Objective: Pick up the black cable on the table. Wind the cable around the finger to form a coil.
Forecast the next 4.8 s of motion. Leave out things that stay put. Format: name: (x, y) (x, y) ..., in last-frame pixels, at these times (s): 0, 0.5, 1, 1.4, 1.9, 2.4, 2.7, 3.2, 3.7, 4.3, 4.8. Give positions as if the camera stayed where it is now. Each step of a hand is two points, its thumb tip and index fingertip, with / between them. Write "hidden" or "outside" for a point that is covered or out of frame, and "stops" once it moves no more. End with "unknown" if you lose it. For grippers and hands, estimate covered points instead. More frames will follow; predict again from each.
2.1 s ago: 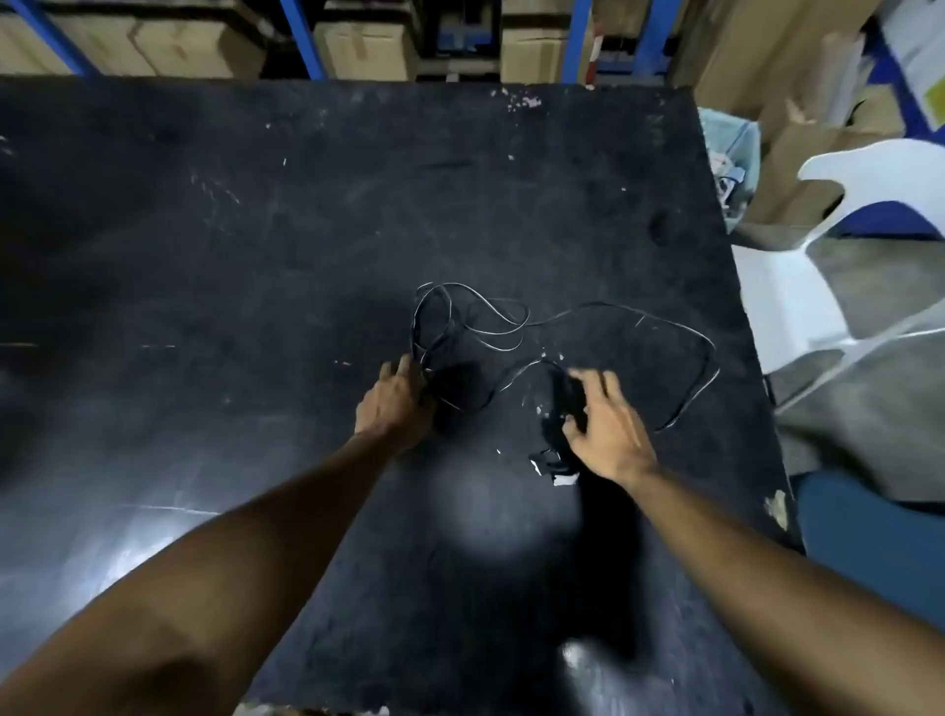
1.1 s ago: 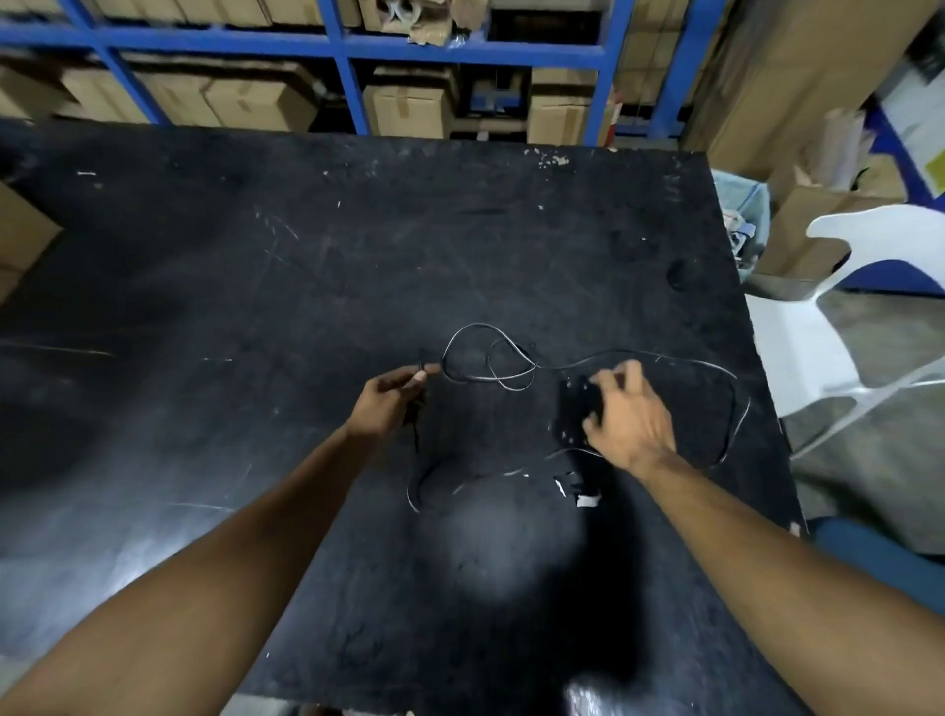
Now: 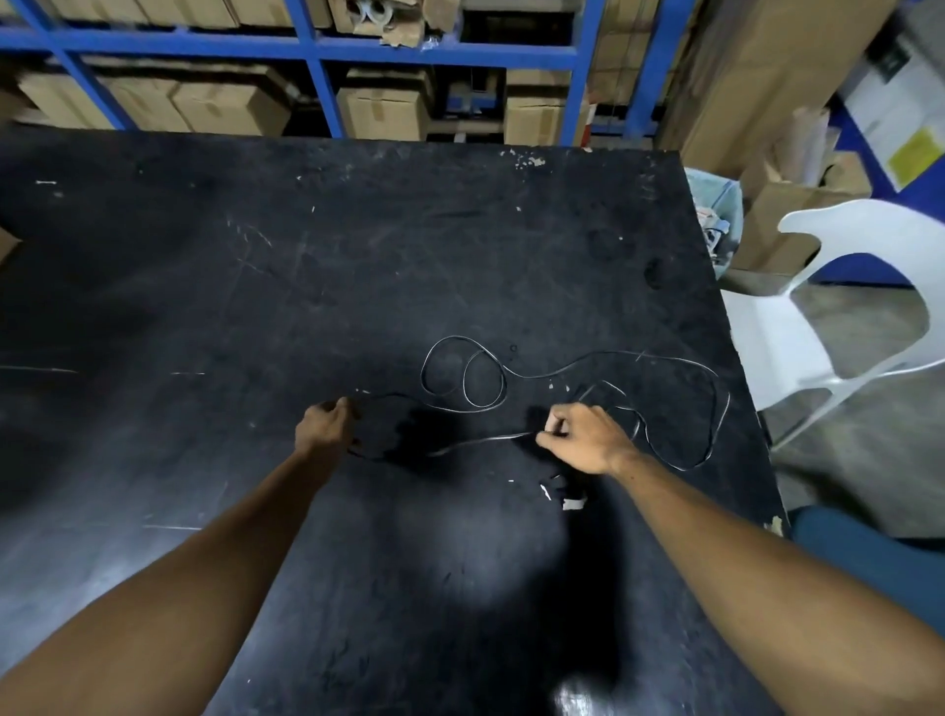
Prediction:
black cable: (509, 391) (514, 389) (518, 393) (517, 388) (512, 411) (600, 427) (610, 408) (625, 423) (609, 411) (622, 401) (610, 384)
left hand: (344, 404)/(362, 422) (413, 381)/(408, 381) (441, 380)/(441, 374) (446, 302)/(447, 306) (395, 130)/(395, 112) (405, 89)/(409, 70) (456, 67)/(450, 124) outside/(563, 12) outside outside outside/(619, 41)
right hand: (539, 436)/(552, 442) (510, 425)/(507, 425) (508, 430)/(507, 432) (520, 397)/(512, 391) (476, 275)/(473, 276) outside outside outside outside/(516, 5) (484, 141)/(458, 163) outside

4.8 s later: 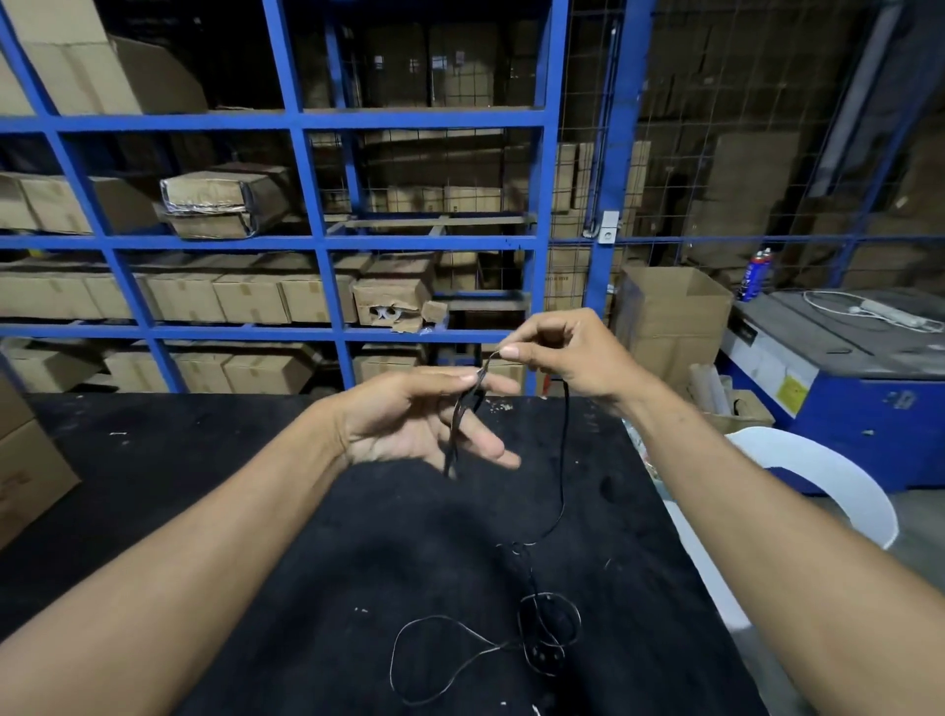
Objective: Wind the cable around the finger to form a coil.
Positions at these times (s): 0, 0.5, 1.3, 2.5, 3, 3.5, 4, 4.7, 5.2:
black cable: (532, 539) (514, 533) (459, 379) (461, 385) (406, 328) (434, 389) (429, 332) (407, 381) (417, 312)
left hand: (476, 381)/(512, 396) (426, 279)/(460, 278) (455, 318)/(500, 321) (457, 333)/(506, 336) (404, 286)/(433, 291) (456, 352)/(489, 367) (426, 283)/(468, 275) (444, 334)/(467, 362) (400, 252)/(460, 248)
right hand: (504, 350)/(503, 350) (462, 438)/(442, 440) (486, 330)/(471, 321) (488, 348)/(478, 349) (451, 417)/(433, 430) (470, 336)/(472, 325) (451, 394)/(430, 389) (442, 351)/(449, 349) (479, 320)/(465, 308)

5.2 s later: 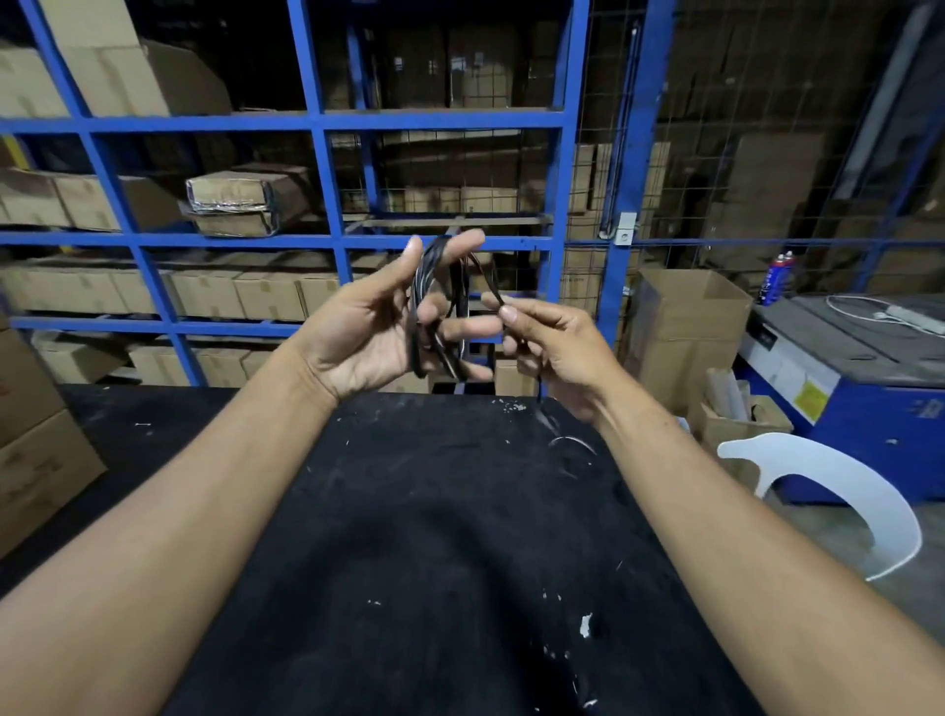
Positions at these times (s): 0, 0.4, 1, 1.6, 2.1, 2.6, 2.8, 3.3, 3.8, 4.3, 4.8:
black cable: (440, 310) (431, 305) (456, 379) (441, 312) (437, 362) (456, 359) (457, 334) (410, 339) (444, 388) (428, 355) (420, 382)
left hand: (426, 251)/(484, 248) (413, 244)/(452, 232) (469, 340)/(506, 383) (401, 254)/(450, 248) (459, 322)/(482, 336) (452, 312)/(504, 325) (428, 279)/(485, 278) (409, 293)/(441, 296) (456, 346)/(497, 369) (405, 307)/(459, 312) (413, 334)/(445, 334)
right hand: (499, 319)/(486, 307) (465, 374)/(454, 377) (496, 336)/(511, 332) (485, 380)/(460, 391) (475, 384)/(472, 409) (526, 331)/(511, 320) (500, 372)/(482, 361) (451, 406)/(448, 437) (489, 327)/(491, 323) (481, 413)/(462, 402) (469, 463)/(455, 476)

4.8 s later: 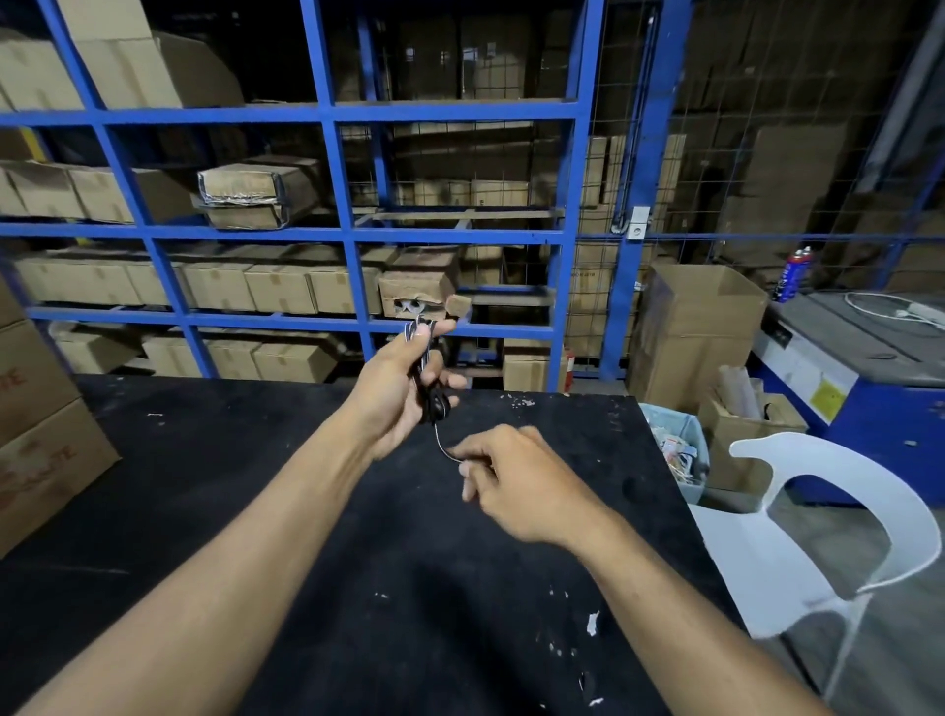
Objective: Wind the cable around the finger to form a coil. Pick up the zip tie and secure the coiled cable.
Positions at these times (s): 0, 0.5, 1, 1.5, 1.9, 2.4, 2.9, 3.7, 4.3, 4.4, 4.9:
black cable: (428, 376) (459, 425) (475, 432) (485, 429) (509, 453) (547, 535) (527, 570) (532, 524) (556, 468) (560, 469) (563, 480)
black strap tie with white end: (594, 624) (594, 624) (594, 624) (594, 624) (594, 624) (594, 624) (600, 621) (598, 522) (568, 491) (569, 485) (556, 461)
left hand: (422, 328)/(454, 329) (485, 379)/(480, 418) (475, 392)/(468, 415) (488, 383)/(491, 412) (504, 404)/(498, 438) (543, 494)/(524, 525) (521, 530)/(516, 562) (520, 492)/(520, 515) (540, 461)/(539, 488) (542, 461)/(543, 491) (553, 473)/(546, 453)
right hand: (478, 460)/(463, 472) (478, 403)/(485, 394) (493, 403)/(483, 384) (510, 394)/(511, 377) (531, 415)/(533, 405) (590, 504)/(587, 491) (613, 624)/(611, 627) (595, 528)/(618, 529) (550, 500)/(560, 498) (549, 499)/(563, 501) (556, 497)/(575, 491)

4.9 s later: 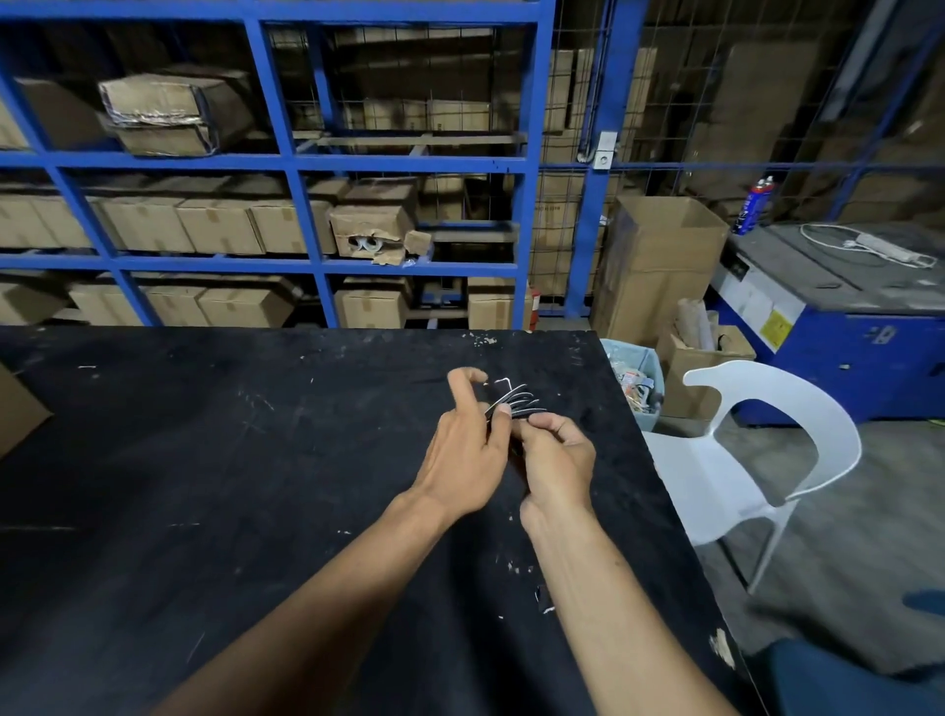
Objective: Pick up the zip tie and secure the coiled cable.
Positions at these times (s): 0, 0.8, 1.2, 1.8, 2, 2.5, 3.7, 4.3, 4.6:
black cable: (511, 410) (510, 429) (497, 438) (497, 450) (504, 448) (497, 414) (512, 370) (502, 430) (494, 445)
black strap tie with white end: (503, 391) (507, 395) (500, 393) (500, 403) (505, 400) (460, 372) (462, 384) (481, 469) (477, 487)
left hand: (501, 404)/(493, 383) (508, 402)/(526, 408) (492, 405)/(492, 425) (492, 416)/(486, 426) (512, 418)/(498, 443) (474, 383)/(496, 394) (457, 411)/(457, 399) (504, 392)/(493, 412) (495, 403)/(494, 436)
right hand: (505, 427)/(523, 421) (517, 431)/(518, 413) (528, 440)/(512, 416) (516, 412)/(511, 404) (515, 408)/(517, 396) (494, 441)/(495, 414) (534, 361)/(540, 365) (508, 413)/(508, 410) (504, 426)/(518, 404)

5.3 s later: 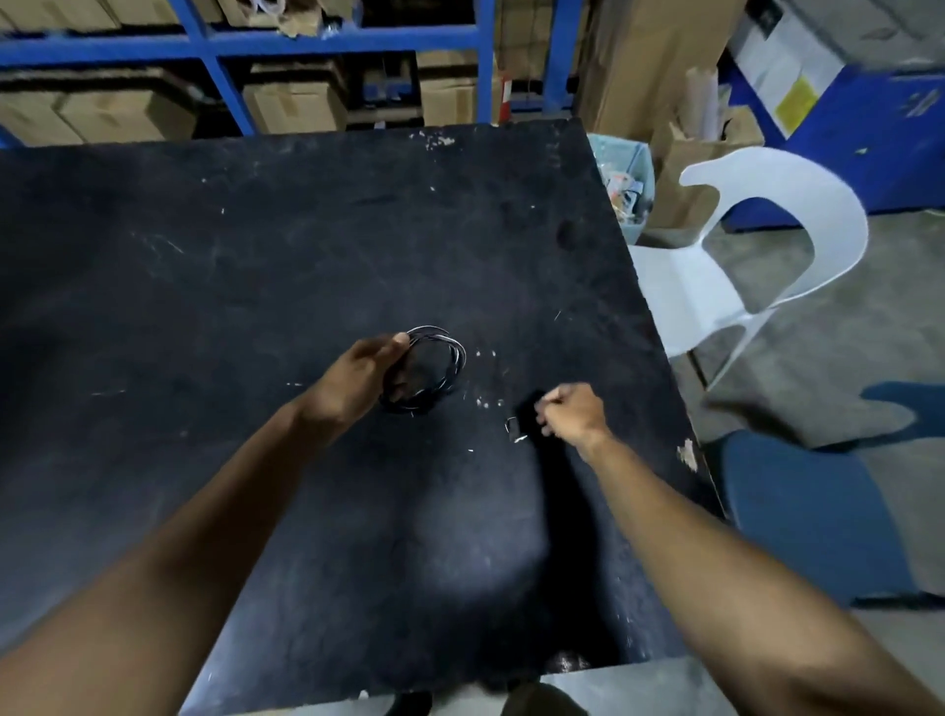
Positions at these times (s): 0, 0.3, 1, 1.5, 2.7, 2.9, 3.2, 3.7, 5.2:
black cable: (424, 369) (417, 393) (426, 352) (388, 302) (422, 285) (437, 285) (455, 288) (444, 288) (417, 291)
black strap tie with white end: (413, 409) (413, 430) hidden hidden hidden hidden hidden hidden (449, 327)
black strap tie with white end: (517, 428) (518, 421) (455, 368) (428, 351) (402, 328) (407, 291) (408, 243) (426, 242) (353, 223)
left hand: (402, 337)/(403, 365) (395, 362)/(402, 386) (451, 375)/(412, 362) (403, 333)/(364, 322) (371, 258)/(378, 300) (386, 266)/(393, 310) (406, 261)/(415, 307) (411, 234)/(408, 287) (380, 248)/(383, 268)
right hand: (542, 412)/(535, 414) (505, 424)/(515, 427) (459, 375)/(472, 366) (451, 365)/(443, 353) (444, 318)/(440, 304) (436, 315)/(432, 297) (449, 303)/(447, 284) (470, 310)/(455, 284) (426, 354)/(429, 323)

